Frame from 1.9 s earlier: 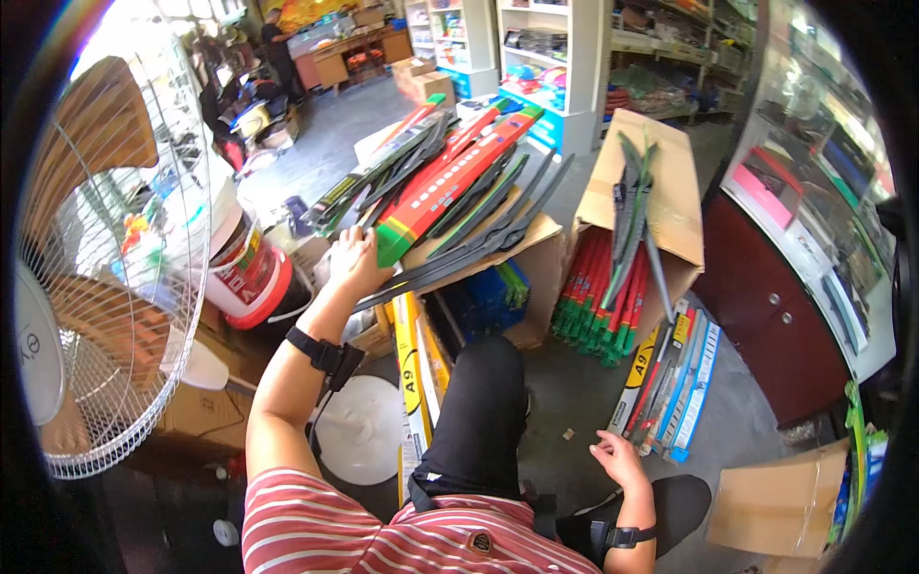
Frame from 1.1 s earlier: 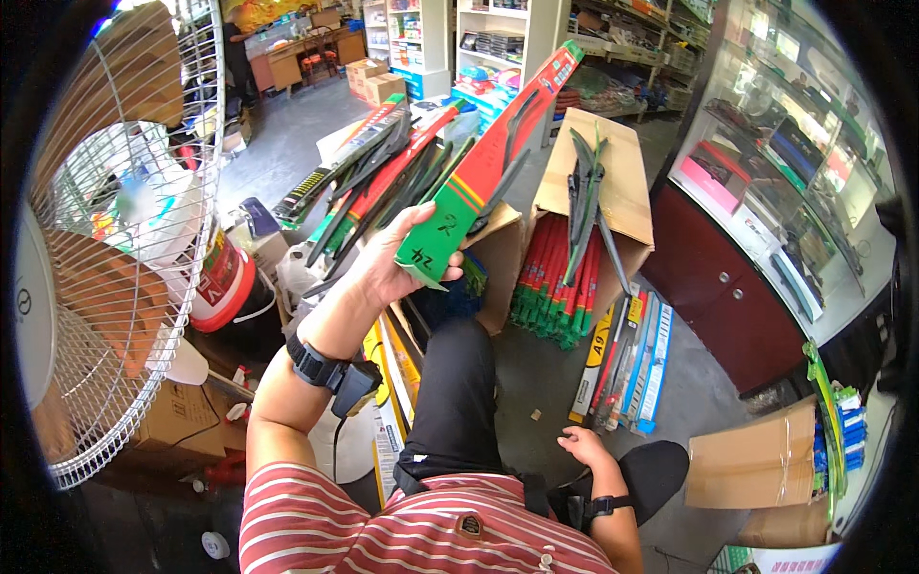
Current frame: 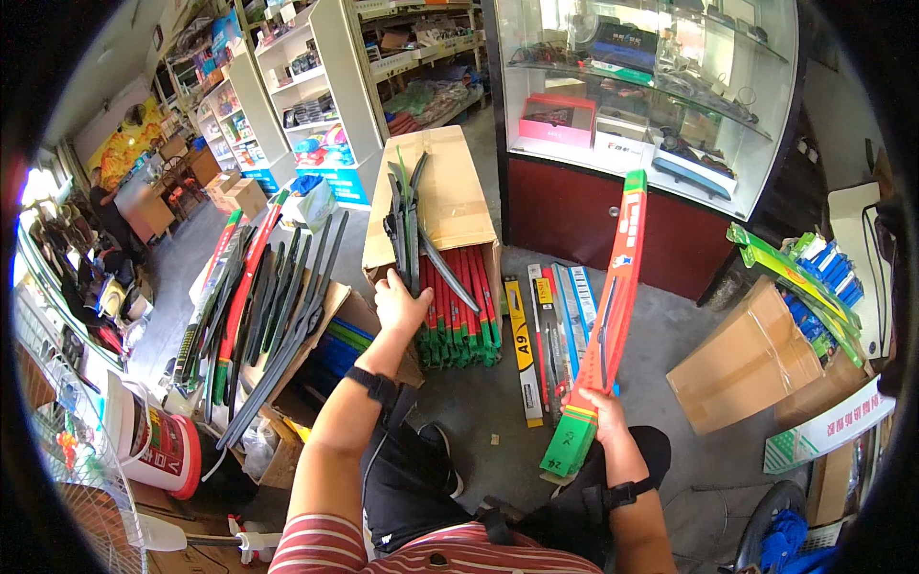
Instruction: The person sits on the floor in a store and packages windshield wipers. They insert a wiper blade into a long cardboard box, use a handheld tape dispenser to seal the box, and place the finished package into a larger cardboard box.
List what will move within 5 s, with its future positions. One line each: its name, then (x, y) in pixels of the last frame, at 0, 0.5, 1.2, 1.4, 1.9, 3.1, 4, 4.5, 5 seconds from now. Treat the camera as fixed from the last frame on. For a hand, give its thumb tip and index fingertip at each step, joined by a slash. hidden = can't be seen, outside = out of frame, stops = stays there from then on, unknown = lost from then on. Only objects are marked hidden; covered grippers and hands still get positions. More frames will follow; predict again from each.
long red and green wiper box: (615, 309) (600, 292) (591, 294) (590, 293) (591, 292) (641, 320) (652, 329) (640, 325) (631, 327)
black wiper blade: (404, 222) (389, 217) (398, 212) (401, 204) (381, 160) (532, 406) (439, 424) (431, 474) (425, 469)
left hand: (423, 291)/(390, 269) (393, 286)/(383, 272) (398, 270)/(376, 255) (404, 258)/(386, 257) (357, 283)/(377, 291) (454, 484)/(466, 487) (393, 462)/(378, 445) (373, 515)/(364, 494) (375, 511)/(365, 490)
right hand: (583, 390)/(576, 385) (574, 402)/(570, 390) (567, 399)/(564, 392) (566, 402)/(563, 389) (564, 401)/(562, 390) (591, 360)/(593, 336) (664, 314)/(630, 318) (634, 315)/(615, 322) (608, 320)/(610, 323)

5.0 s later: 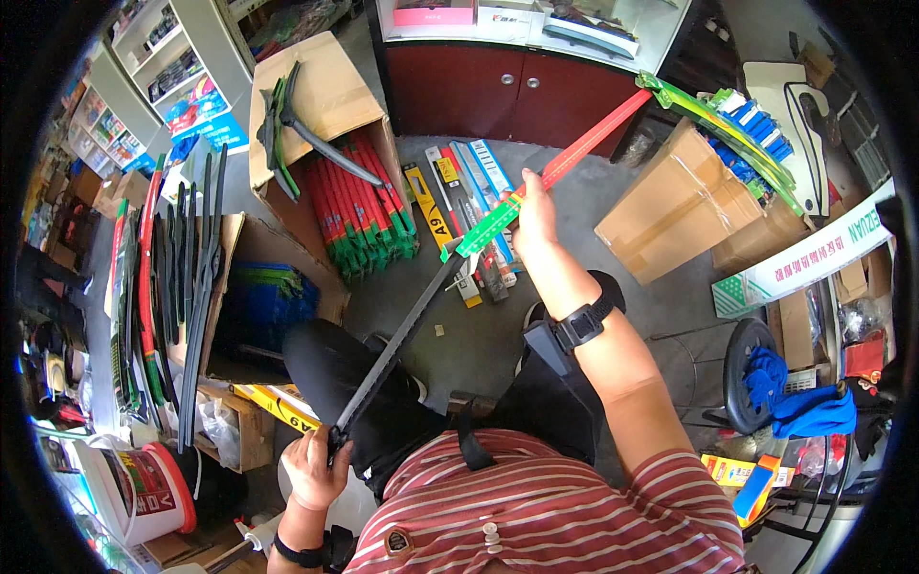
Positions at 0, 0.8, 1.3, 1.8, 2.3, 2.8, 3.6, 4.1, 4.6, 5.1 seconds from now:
long red and green wiper box: (551, 174) (465, 235) (511, 238) (479, 257) (523, 237) (479, 253) (481, 288) (456, 307) (441, 334) (401, 352)
black wiper blade: (376, 376) (400, 358) (430, 367) (420, 377) (432, 368) (438, 357) hidden hidden hidden hidden
left hand: (348, 446)/(328, 427) (415, 377)/(393, 360) (398, 443)/(399, 437) (423, 403)/(414, 385) (371, 440)/(370, 433) (443, 372)/(424, 370) (467, 353)/(476, 309) (436, 276)/(455, 274) (437, 326)/(426, 302) (391, 324)/(383, 313)
right hand: (526, 169)/(528, 175) (445, 243)/(445, 249) (502, 233)/(493, 249) (469, 255)/(459, 266) (528, 220)/(505, 238) (475, 258)/(461, 270) (497, 270)/(464, 288) (485, 352)/(483, 274) (442, 373)/(442, 327) (410, 386)/(389, 335)

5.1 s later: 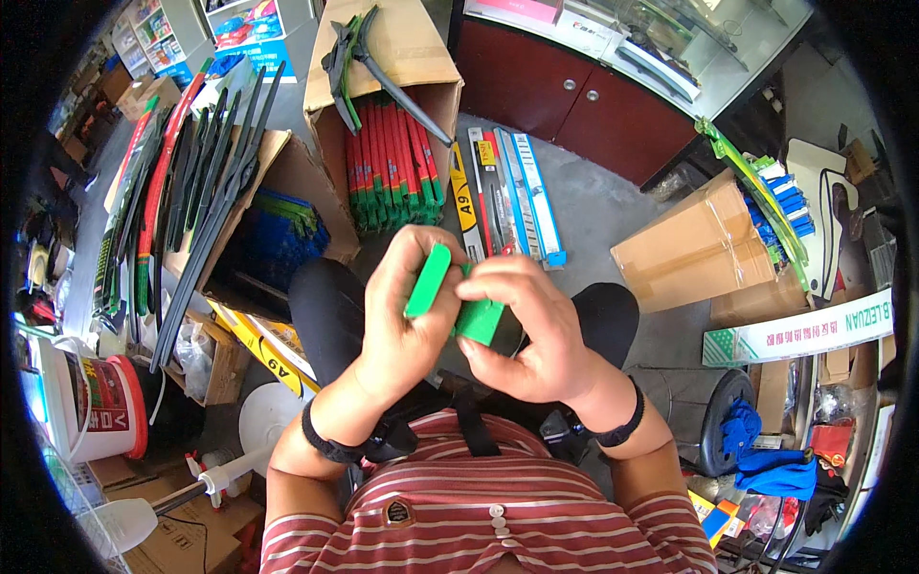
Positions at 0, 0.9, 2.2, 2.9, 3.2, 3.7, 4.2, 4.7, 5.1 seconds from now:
long red and green wiper box: (467, 309) (444, 301) (435, 308) (459, 278) (489, 274) (498, 255) (556, 261) (602, 263) (566, 283)
black wiper blade: hidden hidden hidden hidden hidden hidden (463, 304) (563, 268) (573, 295)
left hand: (456, 278)/(455, 263) (452, 291)/(454, 232) (443, 320)/(448, 230) (447, 271)/(453, 198) (450, 275)/(443, 245) (468, 321)/(453, 297) (450, 340)/(447, 333) (476, 277)/(470, 266) (539, 293)/(560, 269)
right hand: (467, 346)/(472, 285) (444, 350)/(444, 266) (427, 363)/(438, 276) (434, 320)/(466, 239) (531, 223)/(562, 183) (527, 222)/(572, 172) (565, 225)/(572, 209) (723, 260)/(706, 254) (706, 326)/(685, 315)

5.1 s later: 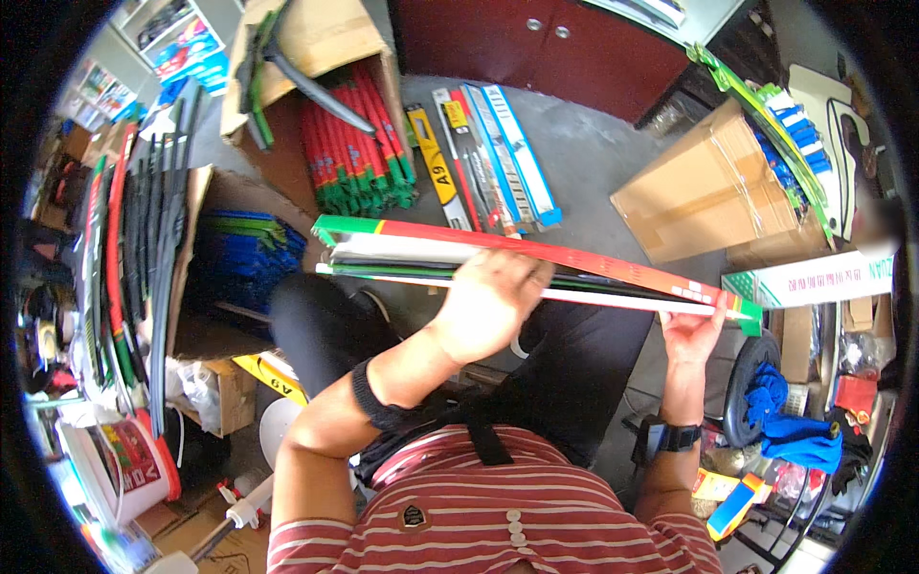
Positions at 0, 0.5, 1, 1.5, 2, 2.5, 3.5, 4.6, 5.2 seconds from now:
long red and green wiper box: (553, 265) (538, 313) (526, 352) (537, 375) (567, 366) (558, 366) (572, 371) (539, 374) (501, 380)
black wiper blade: (563, 280) (515, 326) (519, 361) (534, 380) (564, 371) (552, 371) hidden hidden hidden
blue and orange tape dispenser: (737, 505) (737, 505) (737, 505) (737, 505) (737, 505) (737, 505) (737, 505) (746, 504) (608, 410)
left hand: (516, 293)/(537, 261) (346, 304)/(330, 265) (332, 347)/(317, 311) (314, 378)/(315, 352) (395, 383)/(411, 357) (437, 377)/(436, 372) (428, 403)/(457, 372) (405, 377)/(427, 350) (423, 388)/(446, 362)
right hand: (725, 294)/(700, 281) (725, 336)/(699, 322) (694, 343)/(666, 332) (672, 344)/(652, 344) (664, 336)/(646, 338) (646, 344)/(639, 337) (633, 345)/(633, 341) (729, 503)/(736, 515) (634, 453)/(630, 406)

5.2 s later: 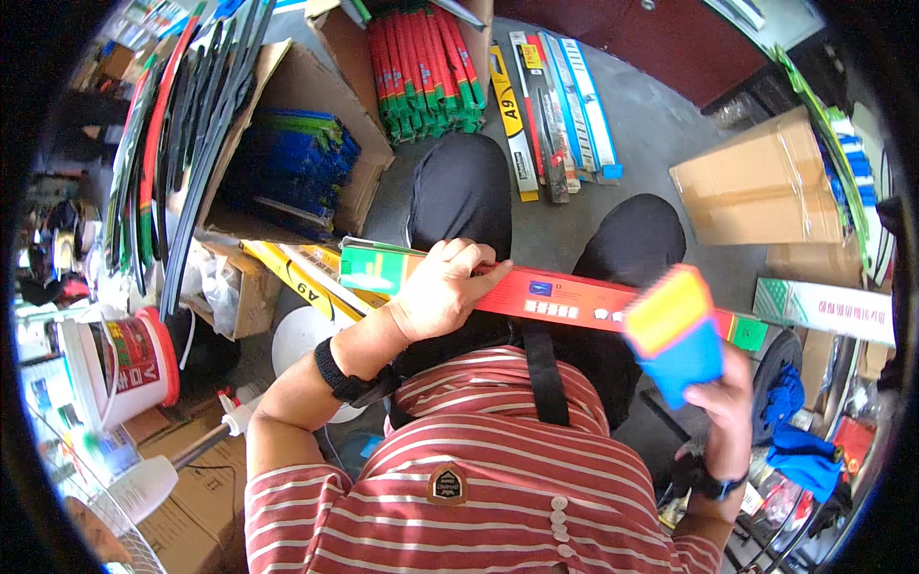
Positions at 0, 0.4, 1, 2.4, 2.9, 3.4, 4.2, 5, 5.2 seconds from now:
long red and green wiper box: (560, 298) (528, 292) (523, 293) (533, 295) (527, 295) (520, 296) stops
blue and orange tape dispenser: (675, 337) (587, 275) (593, 271) (590, 278) (540, 240) (493, 238) (632, 259) (614, 258) (610, 257)
left hand: (477, 292)/(509, 265) (375, 264)/(372, 245) (390, 308)/(375, 250) (391, 315)/(383, 265) (395, 317)/(390, 267) (413, 217)/(438, 221) (363, 236)/(358, 239) (368, 253)/(363, 252) (365, 257)/(362, 256)
right hand: (688, 395)/(685, 349) (628, 318)/(616, 293) (637, 310)/(620, 286) (634, 322)/(620, 301) (603, 252)/(573, 244) (566, 248)/(538, 240) (658, 220)/(658, 227) (634, 224)/(639, 242) (627, 226)/(636, 249)

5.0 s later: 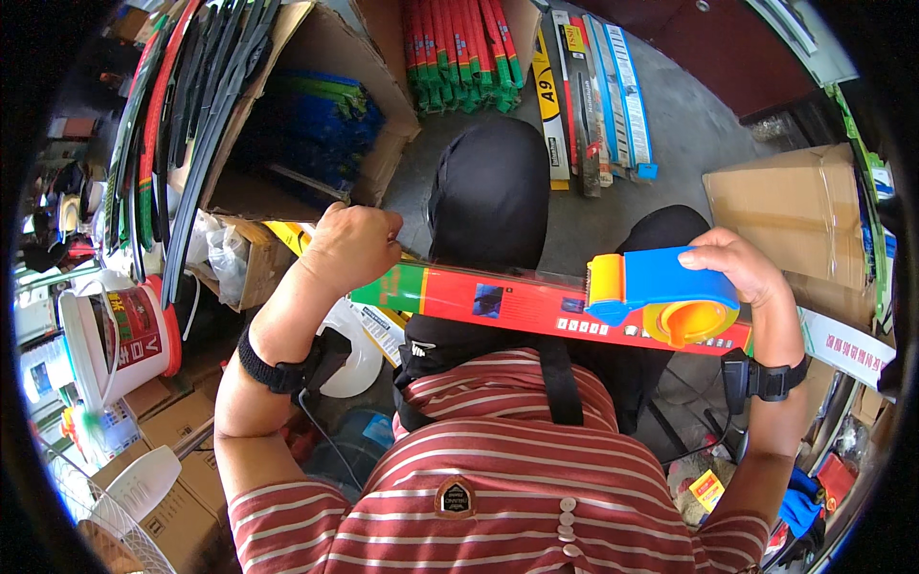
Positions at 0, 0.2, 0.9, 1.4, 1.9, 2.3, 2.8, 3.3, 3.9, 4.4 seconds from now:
long red and green wiper box: (553, 309) (552, 306) (559, 312) (561, 317) (567, 323) (577, 322) (585, 321) (587, 324) (589, 325) (569, 320)
blue and orange tape dispenser: (662, 293) (658, 292) (656, 298) (656, 301) (678, 294) (703, 307) (729, 316) (724, 325) (716, 321) (716, 324)
left hand: (392, 244)/(387, 242) (389, 247)/(385, 246) (372, 252)/(359, 246) (439, 338)/(442, 270) (424, 325)/(442, 273) (426, 325)/(441, 274) (422, 324)/(438, 275) (421, 326)/(439, 275) (450, 333)/(484, 276) (604, 333)/(635, 302)
right hand: (683, 254)/(683, 270) (677, 256)/(679, 277) (674, 263)/(675, 282) (670, 266)/(671, 286) (697, 274)/(697, 287) (724, 299)/(723, 304) (742, 308)/(751, 311) (728, 316)/(745, 315) (715, 310)/(740, 309) (715, 314)/(739, 312)

